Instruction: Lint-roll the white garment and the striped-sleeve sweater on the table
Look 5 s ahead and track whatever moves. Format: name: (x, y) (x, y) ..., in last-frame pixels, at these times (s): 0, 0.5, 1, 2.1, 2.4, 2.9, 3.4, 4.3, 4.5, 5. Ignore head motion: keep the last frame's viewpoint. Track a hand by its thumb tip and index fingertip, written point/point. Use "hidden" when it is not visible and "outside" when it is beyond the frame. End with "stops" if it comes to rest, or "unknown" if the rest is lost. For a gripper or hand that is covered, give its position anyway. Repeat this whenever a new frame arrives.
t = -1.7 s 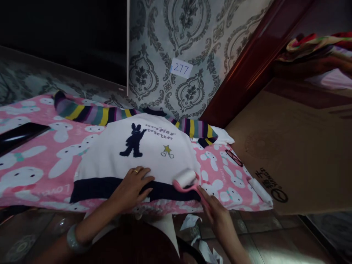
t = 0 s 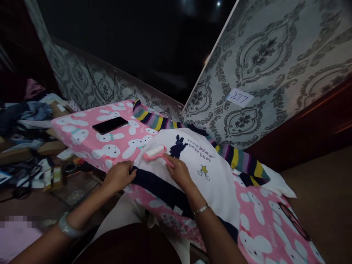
pink lint roller: (157, 154) (191, 166) (167, 128) (180, 124) (194, 147) (201, 138) (194, 130) (206, 134) (211, 142) (239, 196)
left hand: (134, 170)/(130, 173) (143, 160)/(143, 161) (154, 174)/(160, 160) (153, 173)/(159, 159) (152, 173)/(158, 159) (183, 146)/(181, 136) (180, 147)/(179, 139) (180, 146)/(179, 138) (181, 146)/(179, 137) (182, 145)/(180, 136)
right hand: (169, 165)/(164, 154) (204, 177)/(198, 166) (173, 132)/(172, 128) (185, 128)/(182, 124) (203, 154)/(199, 146) (207, 143)/(204, 137) (199, 135)/(197, 130) (210, 139)/(209, 134) (215, 150)/(215, 143) (256, 215)/(250, 199)

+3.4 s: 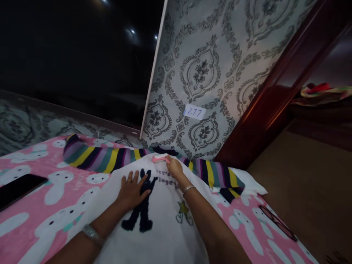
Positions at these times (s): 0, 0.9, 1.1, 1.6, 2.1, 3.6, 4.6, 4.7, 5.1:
pink lint roller: (162, 158) (177, 159) (184, 167) (238, 245) (215, 207) outside outside outside outside
left hand: (148, 190)/(146, 175) (148, 188)/(146, 174) (148, 188)/(145, 174) (150, 186)/(146, 172) (152, 186)/(148, 172) (123, 223)/(128, 205) (66, 255)/(83, 230) (57, 262)/(74, 235) outside/(63, 244)
right hand: (169, 164)/(165, 157) (182, 164)/(180, 157) (191, 176)/(188, 166) outside/(248, 241) (224, 224)/(218, 206) outside outside outside outside

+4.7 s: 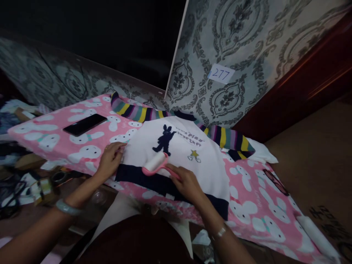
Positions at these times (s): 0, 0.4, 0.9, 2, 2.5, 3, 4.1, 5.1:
pink lint roller: (158, 166) (170, 175) (250, 169) hidden (260, 171) (260, 171) (257, 169) (214, 130)
white sweater with striped sleeves: (175, 153) (175, 153) (175, 153) (175, 156) (175, 145) (195, 148) (195, 148) (193, 141)
left hand: (122, 150)/(127, 145) (121, 151)/(122, 147) (128, 147)/(126, 144) (119, 135)/(119, 124) unknown
right hand: (171, 175)/(165, 164) (184, 186)/(176, 174) (253, 183)/(255, 175) (243, 183)/(241, 167) (227, 173)/(223, 165) (234, 165)/(231, 159) (245, 178)/(247, 170) (247, 148)/(249, 145)

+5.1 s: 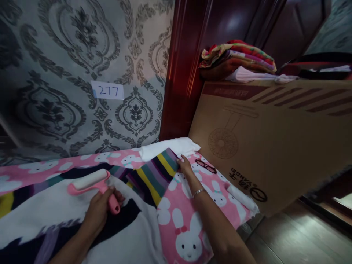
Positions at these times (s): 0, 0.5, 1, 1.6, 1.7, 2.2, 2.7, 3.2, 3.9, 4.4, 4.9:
pink lint roller: (97, 186) (98, 182) (86, 193) (89, 200) (89, 202) (90, 195) (86, 198) (85, 199) (90, 196) (87, 198) (159, 206)
white sweater with striped sleeves: (77, 220) (81, 215) (53, 249) (56, 244) (60, 240) (54, 243) (67, 235) (69, 233) (71, 228) (58, 237) (58, 237)
left hand: (118, 187)/(114, 192) (117, 186)/(115, 190) (118, 188)/(118, 189) (125, 196)/(127, 200) (127, 197)/(128, 201) (124, 193)/(131, 187) (122, 191)/(130, 187) (123, 193)/(129, 189) (125, 191)/(130, 188) (122, 192)/(134, 184) (141, 225)/(149, 210)
right hand: (176, 158)/(178, 152) (196, 159)/(199, 147) (213, 200)/(224, 188) (172, 178)/(172, 168) (173, 177)/(171, 171) (145, 192)/(143, 184) (202, 206)/(197, 188) (216, 191)/(213, 184) (219, 182)/(214, 176) (111, 222)/(118, 183) (181, 201)/(175, 187)

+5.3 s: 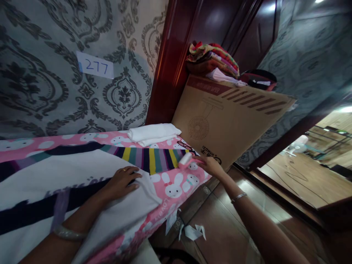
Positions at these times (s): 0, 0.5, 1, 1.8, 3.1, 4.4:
pink lint roller: (188, 161) (187, 164) (182, 149) hidden (157, 164) hidden
left hand: (137, 185)/(142, 178) (137, 185)/(142, 178) (136, 185)/(141, 177) (134, 182)/(135, 170) (129, 177)/(118, 167) (58, 234)/(50, 209)
right hand: (197, 164)/(191, 158) (199, 170)/(192, 162) (187, 155)/(184, 149) unknown

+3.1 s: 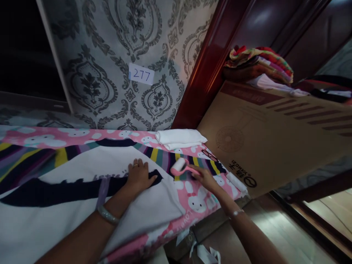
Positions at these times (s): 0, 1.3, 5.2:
pink lint roller: (181, 168) hidden outside
white sweater with striped sleeves: (107, 185) (107, 185) (85, 205)
left hand: (155, 175)/(146, 164) (100, 210)/(97, 188) outside

